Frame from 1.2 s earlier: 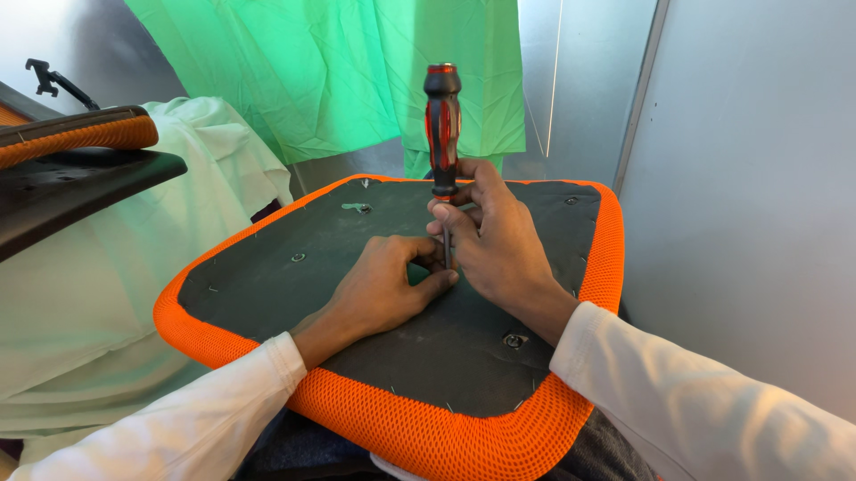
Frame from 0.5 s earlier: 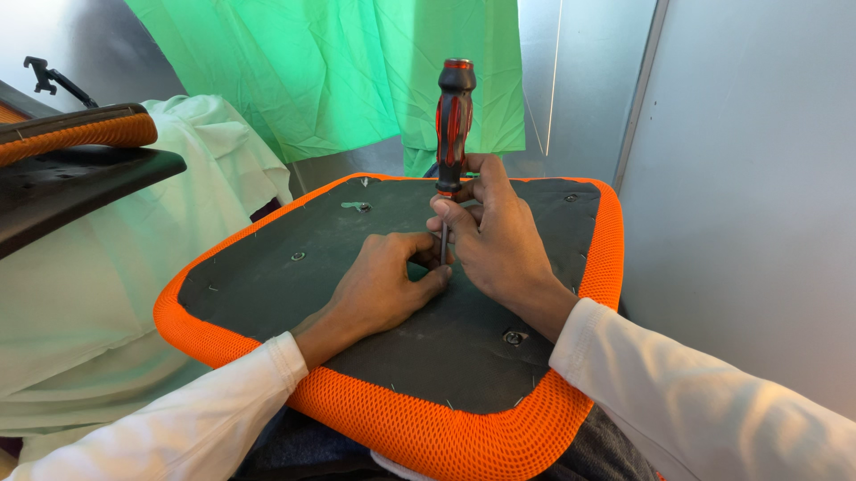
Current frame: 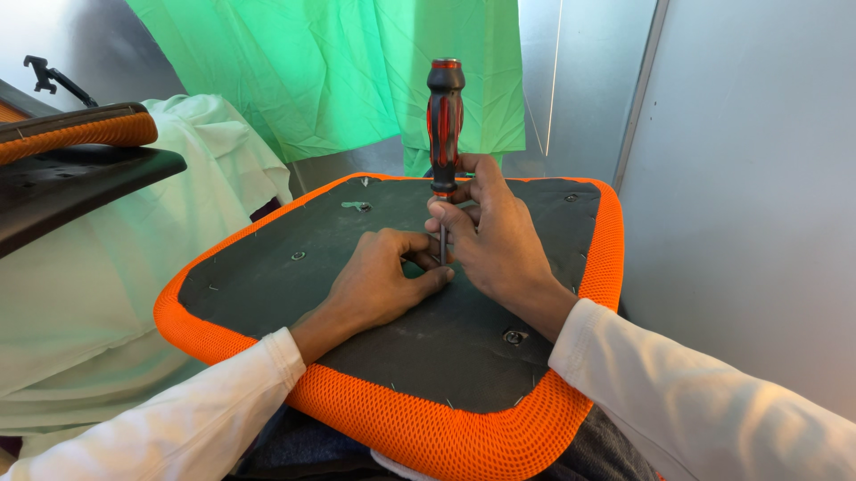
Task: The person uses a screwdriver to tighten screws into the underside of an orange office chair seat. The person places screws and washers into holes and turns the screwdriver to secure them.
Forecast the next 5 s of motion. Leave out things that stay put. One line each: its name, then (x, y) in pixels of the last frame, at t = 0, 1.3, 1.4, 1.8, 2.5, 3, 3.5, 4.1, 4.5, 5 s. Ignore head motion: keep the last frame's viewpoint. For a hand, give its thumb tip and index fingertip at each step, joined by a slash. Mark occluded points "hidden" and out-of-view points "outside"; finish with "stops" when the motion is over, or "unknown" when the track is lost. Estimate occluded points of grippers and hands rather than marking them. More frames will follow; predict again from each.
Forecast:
right hand: (434, 203)/(447, 167) (433, 208)/(443, 174) (433, 210)/(447, 177) (421, 216)/(427, 195) (449, 232)/(435, 177) (433, 223)/(441, 179) (444, 211)/(435, 177) (437, 211)/(433, 167) (428, 220)/(442, 180) (433, 210)/(434, 167)

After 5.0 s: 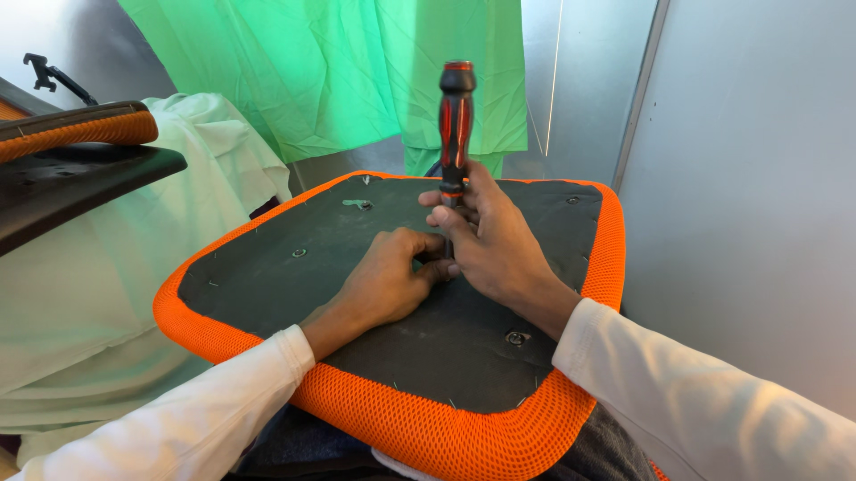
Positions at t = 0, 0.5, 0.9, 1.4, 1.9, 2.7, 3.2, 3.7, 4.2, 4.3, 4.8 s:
right hand: (436, 209)/(437, 166) (431, 199)/(443, 171) (443, 189)/(435, 153) (444, 184)/(441, 171) (432, 201)/(444, 182) (444, 188)/(441, 169) (438, 197)/(441, 174) (440, 193)/(449, 177) stops

